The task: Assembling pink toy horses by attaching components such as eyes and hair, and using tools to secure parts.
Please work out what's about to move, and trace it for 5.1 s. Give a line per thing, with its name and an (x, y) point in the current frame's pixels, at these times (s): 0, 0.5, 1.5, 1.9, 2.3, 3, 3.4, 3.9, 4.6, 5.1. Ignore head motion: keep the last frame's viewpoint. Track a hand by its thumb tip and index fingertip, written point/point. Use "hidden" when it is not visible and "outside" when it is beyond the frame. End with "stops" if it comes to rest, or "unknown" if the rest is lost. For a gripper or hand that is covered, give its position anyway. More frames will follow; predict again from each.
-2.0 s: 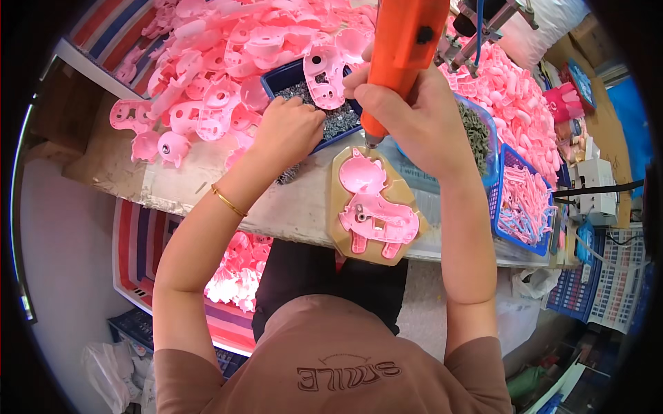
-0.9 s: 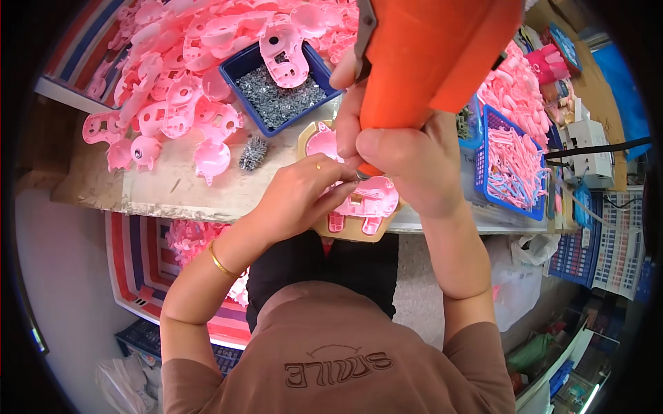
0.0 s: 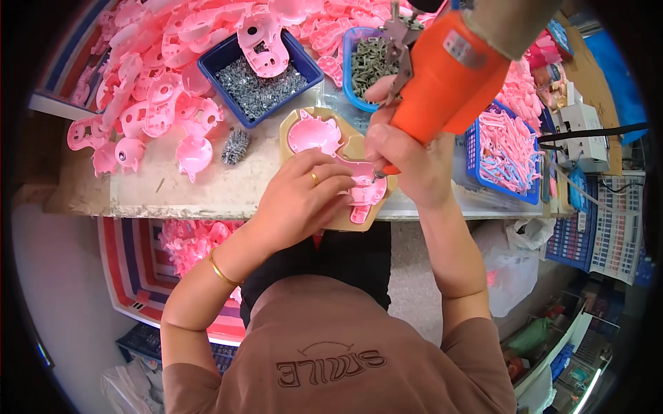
orange electric screwdriver: (448, 81) (437, 94) outside stops
black pneumatic screwdriver with blue hose: hidden hidden outside (438, 60) (410, 81) outside stops
pink horse body shell: (342, 171) (341, 173) (335, 169) (342, 172) (339, 177) (299, 227) hidden hidden hidden hidden
small pink horse leg: hidden hidden hidden hidden hidden hidden hidden hidden (405, 107) (320, 199)
small pink horse leg: hidden hidden hidden hidden hidden hidden hidden hidden (426, 120) (365, 188)
left hand: (344, 201)/(350, 182) (346, 204)/(354, 183) (325, 214)/(335, 190) (336, 211)/(342, 188) (336, 212)/(340, 185) (259, 266)/(257, 252) (211, 281)/(199, 236) (353, 224)/(364, 204) (305, 195)/(307, 183) (266, 177)/(269, 168)
right hand: (372, 129)/(368, 91) (371, 136)/(379, 108) unknown

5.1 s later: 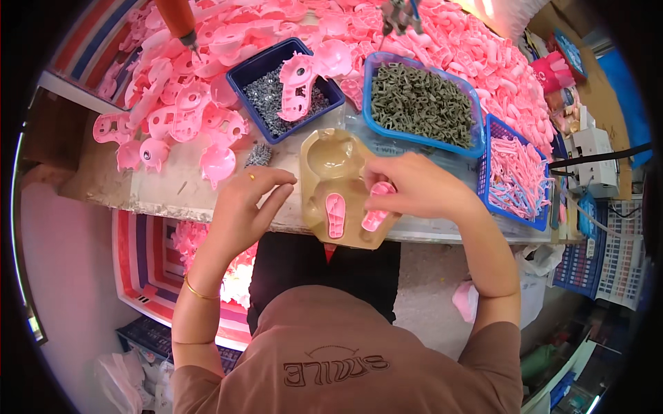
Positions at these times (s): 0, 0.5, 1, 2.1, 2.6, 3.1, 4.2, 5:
pink horse body shell: (304, 80) (304, 80) (304, 119) (355, 187) stops
small pink horse leg: (377, 207) (374, 230) stops
small gray-green connector: hidden hidden hidden hidden hidden (437, 121) (361, 182) (360, 191)
thin pink linkage rod: hidden hidden hidden hidden hidden hidden (513, 166) (392, 193)
left hand: (286, 190)/(289, 181) (295, 165)/(294, 159) (263, 165)/(264, 157) (360, 231)/(368, 186) (358, 229)/(366, 182) (360, 228)/(365, 185) (360, 191)/(359, 170) (358, 178)/(362, 172)
right hand: (370, 211)/(371, 190) (324, 144)/(317, 118) (341, 151)/(335, 132) (385, 226)/(385, 183) (380, 223)/(382, 184) (435, 120)/(439, 117) (510, 162)/(512, 160) (399, 197)/(396, 185)

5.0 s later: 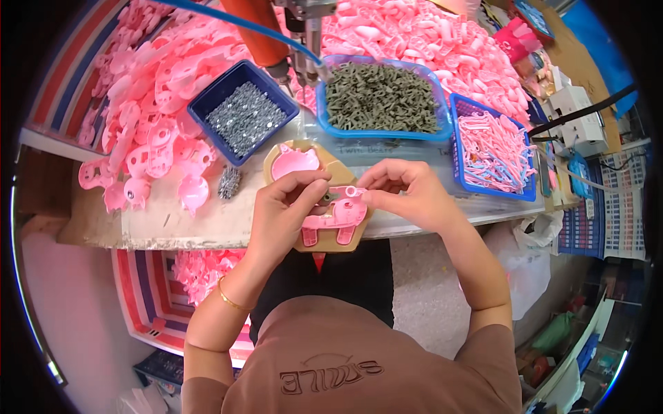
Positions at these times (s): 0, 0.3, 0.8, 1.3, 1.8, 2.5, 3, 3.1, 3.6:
small gray-green connector: (326, 197) (333, 203) (334, 202) (334, 209) (307, 207) (307, 209) (306, 208) (307, 208) hidden
thin pink linkage rod: (358, 193) (349, 196) (347, 200) (345, 207) (317, 211) (321, 210) (323, 210) (324, 209) hidden
left hand: (320, 185)/(325, 178) (324, 190)/(329, 185) (325, 187)/(328, 182) (322, 193)/(328, 189) (274, 180)/(278, 172) (311, 237)/(306, 219) (311, 237)/(307, 216) (311, 236)/(307, 214) (280, 200)/(278, 172)
right hand: (365, 196)/(361, 185) (354, 199)/(348, 191) (352, 203)/(348, 196) (349, 209)/(348, 198) (319, 214)/(318, 204) (334, 214)/(332, 202) (341, 207)/(341, 197) (342, 208)/(341, 196) (194, 123)/(180, 46)

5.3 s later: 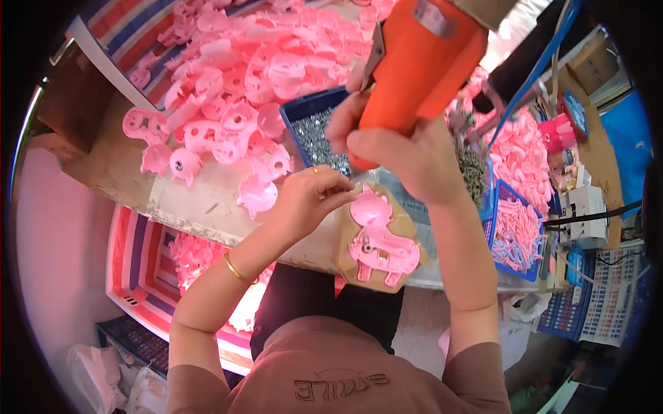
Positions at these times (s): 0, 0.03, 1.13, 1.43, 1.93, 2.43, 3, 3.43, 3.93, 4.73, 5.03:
orange electric screwdriver: (414, 67) (421, 77) (475, 162) (486, 194) (483, 199) (473, 162) (392, 90) stops
black pneumatic screwdriver with blue hose: (513, 72) (513, 72) (513, 72) (513, 72) (513, 72) (513, 72) (513, 72) (480, 184) (480, 211) (473, 188) (521, 137)
left hand: (351, 200)/(347, 189) (352, 203)/(348, 192) (376, 254)/(381, 232) (378, 269)/(390, 254) (381, 269)/(386, 254) (380, 270)/(389, 254) (365, 268)/(377, 251) (363, 273)/(373, 251) (373, 254)/(369, 246) (366, 262)/(365, 228) (362, 274)/(371, 258)
right hand: (352, 130)/(346, 83) (351, 146)/(345, 95) (401, 213)/(407, 173) (436, 220)/(442, 190) (430, 218)/(442, 201) (412, 220)/(426, 175) (593, 68)/(573, 48) (551, 127)/(503, 30) (519, 173)/(515, 68) (450, 184)/(470, 133) (581, 92)/(562, 76)

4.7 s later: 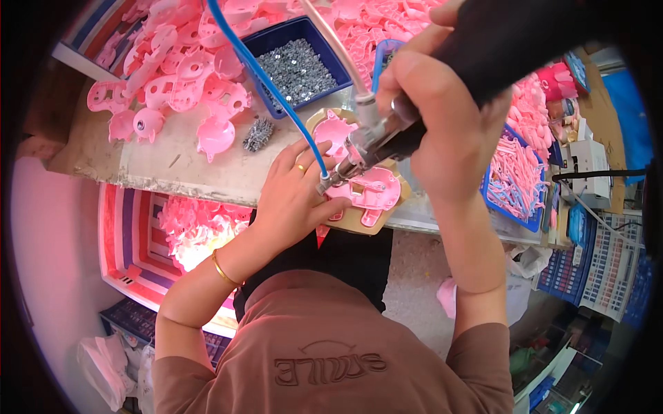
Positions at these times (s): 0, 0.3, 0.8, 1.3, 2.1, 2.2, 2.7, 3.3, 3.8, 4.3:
black pneumatic screwdriver with blue hose: (445, 88) (500, 25) (412, 16) stops
pink horse body shell: hidden hidden hidden hidden hidden hidden hidden (154, 44) (149, 63) (379, 144)
small pink horse leg: hidden hidden hidden (402, 145) (371, 198) (371, 198) hidden hidden (372, 206) (370, 218)
left hand: (340, 203)/(333, 162) (337, 216)/(343, 197) (211, 277)/(204, 231) (381, 173)/(402, 127) (355, 239)/(375, 228) (354, 239)/(375, 229) (302, 237)/(321, 229) (155, 51)/(145, 41) (108, 80)/(124, 66) (294, 164)/(279, 118)

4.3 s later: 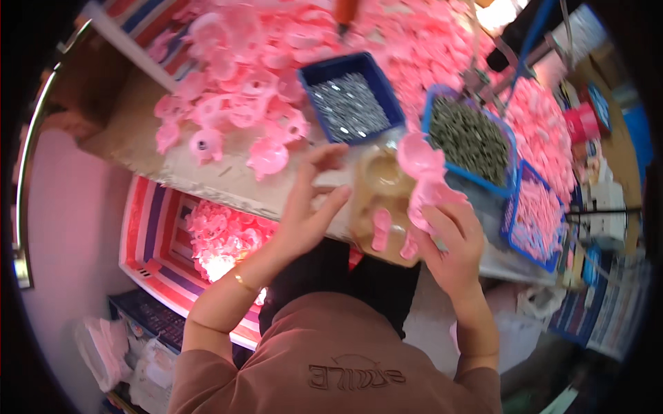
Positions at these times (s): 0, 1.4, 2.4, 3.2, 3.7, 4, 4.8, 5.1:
pink horse body shell: (430, 186) (398, 211) stops
small gray-green connector: hidden hidden hidden (473, 145) (437, 215) (418, 202) (421, 209) (422, 214)
thin pink linkage rod: hidden hidden hidden hidden hidden (520, 217) (453, 214) (437, 218)
left hand: (352, 194)/(341, 148) (398, 251)/(411, 199) (397, 253)/(411, 199) (401, 249)/(410, 199) (433, 198)/(437, 203) (416, 189)/(413, 190) (418, 197)/(416, 195) (419, 202)/(414, 201)
right hand: (417, 233)/(424, 211) (414, 246)/(425, 212) (415, 248)/(431, 218) (474, 148)/(474, 143) (449, 220)/(446, 206) (520, 216)/(521, 205) (459, 215)/(454, 196) (434, 216)/(436, 209)

